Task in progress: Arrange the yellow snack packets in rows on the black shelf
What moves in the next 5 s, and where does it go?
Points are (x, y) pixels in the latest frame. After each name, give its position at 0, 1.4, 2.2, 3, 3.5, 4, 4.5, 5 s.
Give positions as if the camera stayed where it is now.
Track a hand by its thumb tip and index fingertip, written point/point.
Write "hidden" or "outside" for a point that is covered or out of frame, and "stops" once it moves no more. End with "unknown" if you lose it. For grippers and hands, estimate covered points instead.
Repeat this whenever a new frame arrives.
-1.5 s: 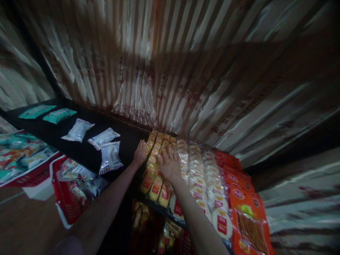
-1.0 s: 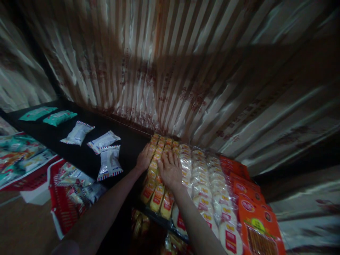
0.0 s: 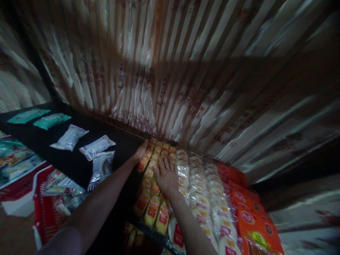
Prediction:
right hand: (155, 166)/(159, 157) (158, 163)/(162, 154) (164, 162)/(166, 155) (154, 191)/(158, 179) (155, 194)/(161, 180) (147, 209)/(154, 193) (149, 209)/(156, 194) (149, 209)/(156, 196)

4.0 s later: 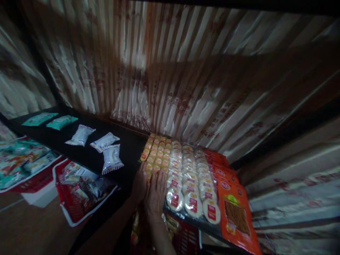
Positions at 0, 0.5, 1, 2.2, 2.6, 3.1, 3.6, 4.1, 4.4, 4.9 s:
left hand: (143, 173)/(145, 163) (145, 175)/(145, 164) (145, 175)/(145, 164) (140, 184)/(140, 172) stops
right hand: (150, 184)/(154, 172) (151, 184)/(156, 172) (151, 183)/(156, 173) (146, 205)/(147, 191) (147, 201)/(148, 188) (151, 194)/(150, 183) (152, 190)/(152, 181) (150, 193)/(154, 182) (152, 196)/(154, 183) (153, 205)/(152, 194)

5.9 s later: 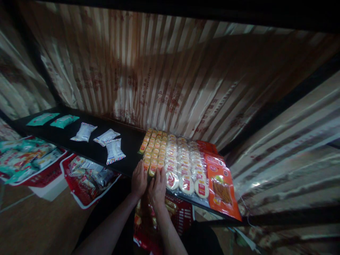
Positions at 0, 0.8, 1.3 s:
left hand: (144, 171)/(143, 161) (143, 172)/(141, 161) (140, 182)/(138, 171)
right hand: (155, 179)/(157, 169) (155, 182)/(155, 169) (147, 191)/(145, 182)

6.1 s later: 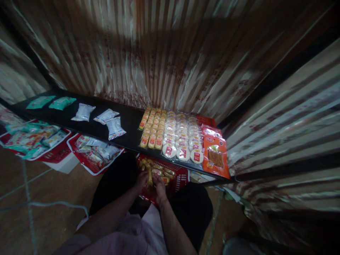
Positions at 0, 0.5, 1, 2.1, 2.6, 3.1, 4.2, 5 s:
yellow snack packet: (150, 177) (149, 178) (150, 180) (151, 180) (152, 180) (152, 181) (147, 158) (133, 138)
left hand: (149, 175)/(149, 174) (151, 173)/(151, 177) (146, 172)/(150, 178) (150, 173)/(151, 180) (153, 177)/(151, 178) (153, 179)/(151, 178) (143, 162)/(144, 158) (131, 140)/(132, 137)
right hand: (153, 177)/(153, 175) (153, 177)/(151, 174) (153, 186)/(150, 176) (155, 180)/(151, 180) (155, 181)/(151, 183) (154, 181)/(152, 182) (150, 168)/(149, 163) (137, 148)/(135, 143)

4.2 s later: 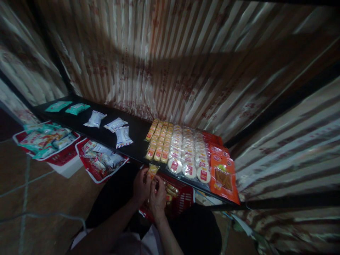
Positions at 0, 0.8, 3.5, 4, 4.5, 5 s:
yellow snack packet: (152, 171) (140, 149) (148, 138) stops
left hand: (148, 175)/(149, 171) (138, 150)/(139, 148) (148, 141)/(146, 138) unknown
right hand: (155, 182)/(154, 177) (143, 160)/(142, 154) unknown

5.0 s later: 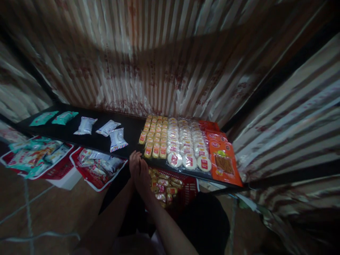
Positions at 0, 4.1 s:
right hand: (138, 167)/(139, 159) (160, 195)/(158, 188)

